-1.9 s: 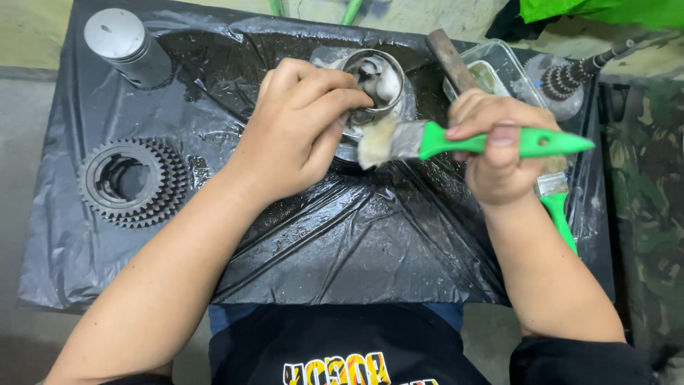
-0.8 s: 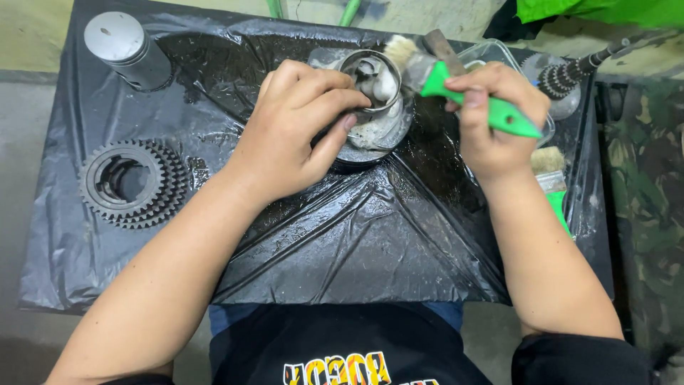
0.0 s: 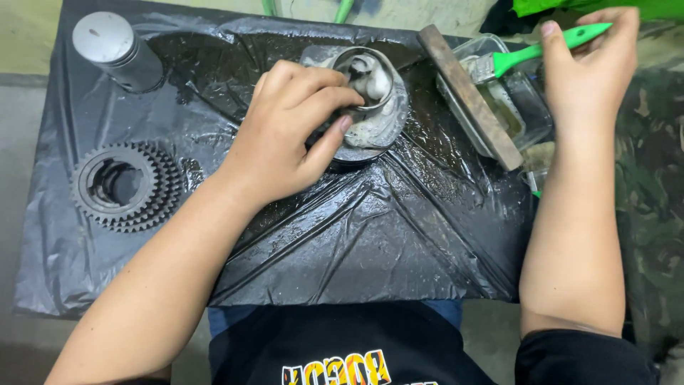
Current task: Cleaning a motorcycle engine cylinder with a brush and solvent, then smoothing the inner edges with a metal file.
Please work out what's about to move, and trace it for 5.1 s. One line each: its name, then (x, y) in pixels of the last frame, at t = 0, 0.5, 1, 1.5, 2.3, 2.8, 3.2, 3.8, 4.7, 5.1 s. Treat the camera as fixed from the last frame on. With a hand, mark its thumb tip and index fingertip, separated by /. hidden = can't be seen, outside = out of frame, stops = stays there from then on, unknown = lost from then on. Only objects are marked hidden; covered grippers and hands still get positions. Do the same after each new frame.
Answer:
green-handled paintbrush: (529, 53) (528, 68) stops
flat brown file: (470, 98) (472, 96) (476, 44) (419, 127) (410, 102) (407, 116) (423, 123) (431, 133) (425, 156) (428, 170)
metal engine cylinder: (357, 102) (360, 104) (359, 104) (357, 103) (355, 103) (357, 115) (362, 123) (362, 129) (363, 134) (365, 140)
left hand: (347, 119)/(358, 101) (347, 120)/(358, 102) (337, 112)/(357, 102) (329, 97)/(340, 72) (350, 119)/(343, 56) (334, 117)/(362, 58) (340, 118)/(371, 70) (339, 121)/(364, 72) (339, 121)/(346, 82) (340, 124)/(347, 87)
right hand: (550, 24)/(587, 26) (470, 91)/(488, 87) (489, 57)/(491, 37) (439, 113)/(438, 90) (420, 82)/(439, 52) (415, 93)/(439, 88) (428, 98)/(448, 87) (433, 101)/(451, 90) (415, 105)/(441, 101) (428, 93)/(437, 92)

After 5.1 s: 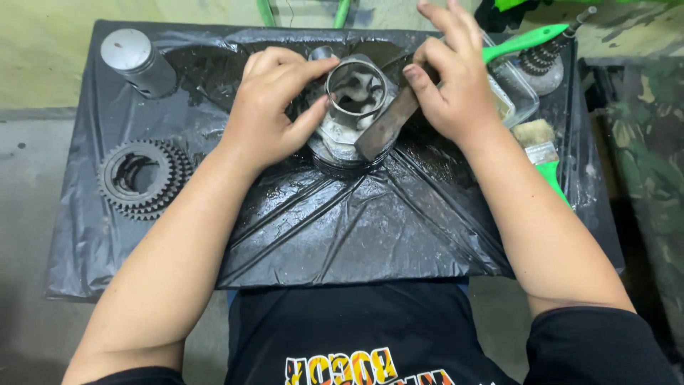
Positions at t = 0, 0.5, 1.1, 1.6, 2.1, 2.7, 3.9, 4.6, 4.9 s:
flat brown file: (401, 110) (394, 116) (379, 133) (382, 132) (383, 126) (385, 130) (402, 103) (398, 108) (391, 117)
right hand: (409, 66)/(420, 68) (400, 70)/(416, 76) (393, 83)/(396, 71) (394, 83)/(392, 56) (396, 79)/(393, 55) (388, 82)/(391, 58) (418, 60)/(416, 45) (410, 66)/(414, 33) (403, 71)/(403, 36)

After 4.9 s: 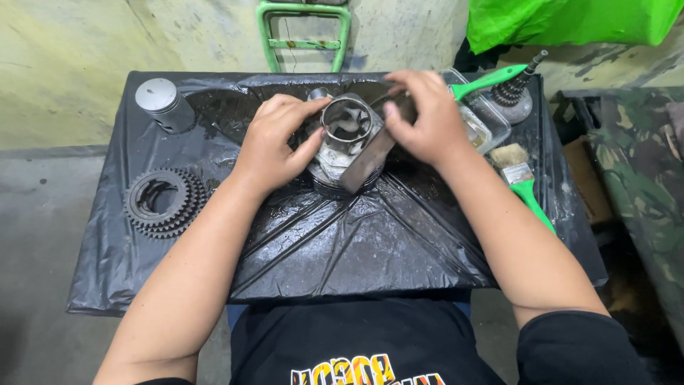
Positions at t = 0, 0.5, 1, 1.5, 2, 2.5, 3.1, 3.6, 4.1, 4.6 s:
flat brown file: (381, 145) (373, 154) (367, 160) (369, 156) (381, 143) (391, 133) (382, 141) (391, 133) (394, 130) (395, 129)
right hand: (388, 107)/(387, 79) (380, 116)/(377, 89) (373, 120)/(368, 95) (378, 117)/(375, 91) (391, 107)/(387, 84) (400, 98)/(399, 76) (390, 105)/(394, 77) (404, 99)/(400, 75) (407, 98)/(405, 73) (410, 97)/(408, 69)

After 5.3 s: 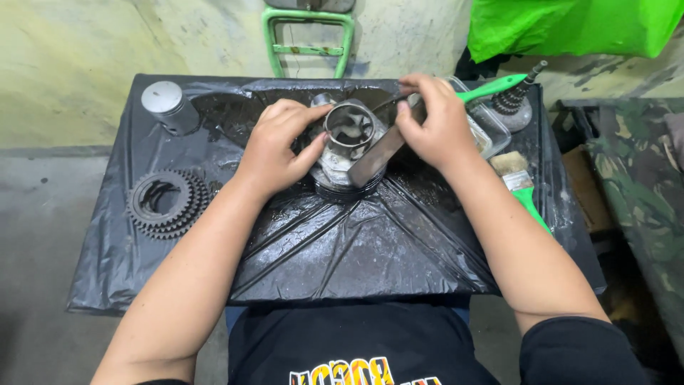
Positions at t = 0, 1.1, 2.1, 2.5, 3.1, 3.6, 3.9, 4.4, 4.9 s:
flat brown file: (390, 141) (395, 137) (389, 142) (379, 158) (386, 149) (376, 165) (385, 149) (392, 143) (395, 140)
right hand: (404, 108)/(402, 84) (414, 101)/(410, 77) (401, 100)/(401, 73) (390, 117)/(384, 90) (396, 109)/(396, 80) (383, 119)/(378, 94) (397, 107)/(395, 83) (406, 104)/(406, 75) (409, 101)/(410, 75)

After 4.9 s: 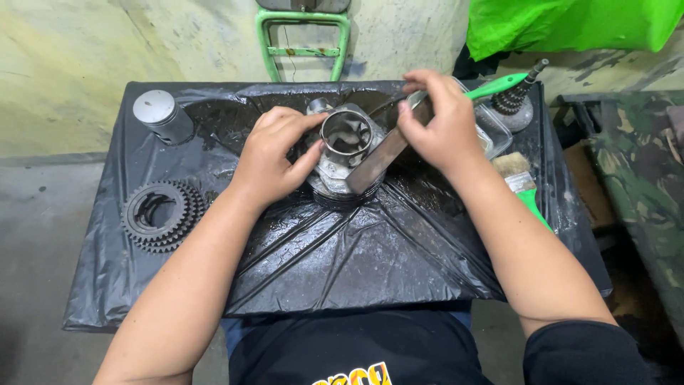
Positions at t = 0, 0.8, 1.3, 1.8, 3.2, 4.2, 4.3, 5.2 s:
flat brown file: (392, 145) (369, 174) (369, 170) (365, 178) (400, 136) (385, 147) (400, 134) (375, 164)
right hand: (406, 106)/(406, 79) (377, 124)/(372, 97) (379, 122)/(374, 97) (378, 132)/(369, 102) (412, 97)/(426, 57) (392, 110)/(404, 64) (409, 99)/(426, 55) (382, 119)/(388, 120)

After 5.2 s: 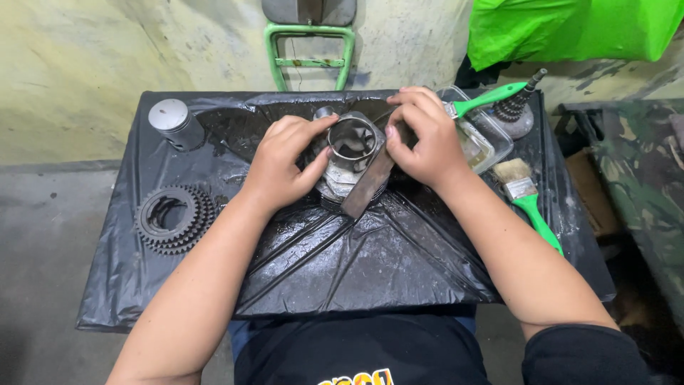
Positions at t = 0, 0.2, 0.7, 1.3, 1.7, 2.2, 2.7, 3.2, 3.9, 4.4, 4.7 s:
flat brown file: (379, 169) (398, 146) (390, 151) (391, 153) (373, 176) (372, 179) (386, 162) (396, 147) (377, 170) (389, 154) (378, 172)
right hand: (386, 126)/(392, 127) (409, 108)/(416, 110) (400, 114)/(408, 115) (401, 116)/(407, 111) (380, 133)/(384, 121) (379, 134)/(378, 122) (396, 122)/(394, 110) (408, 113)/(406, 99) (388, 127)/(384, 109) (401, 116)/(401, 96) (387, 129)/(382, 109)

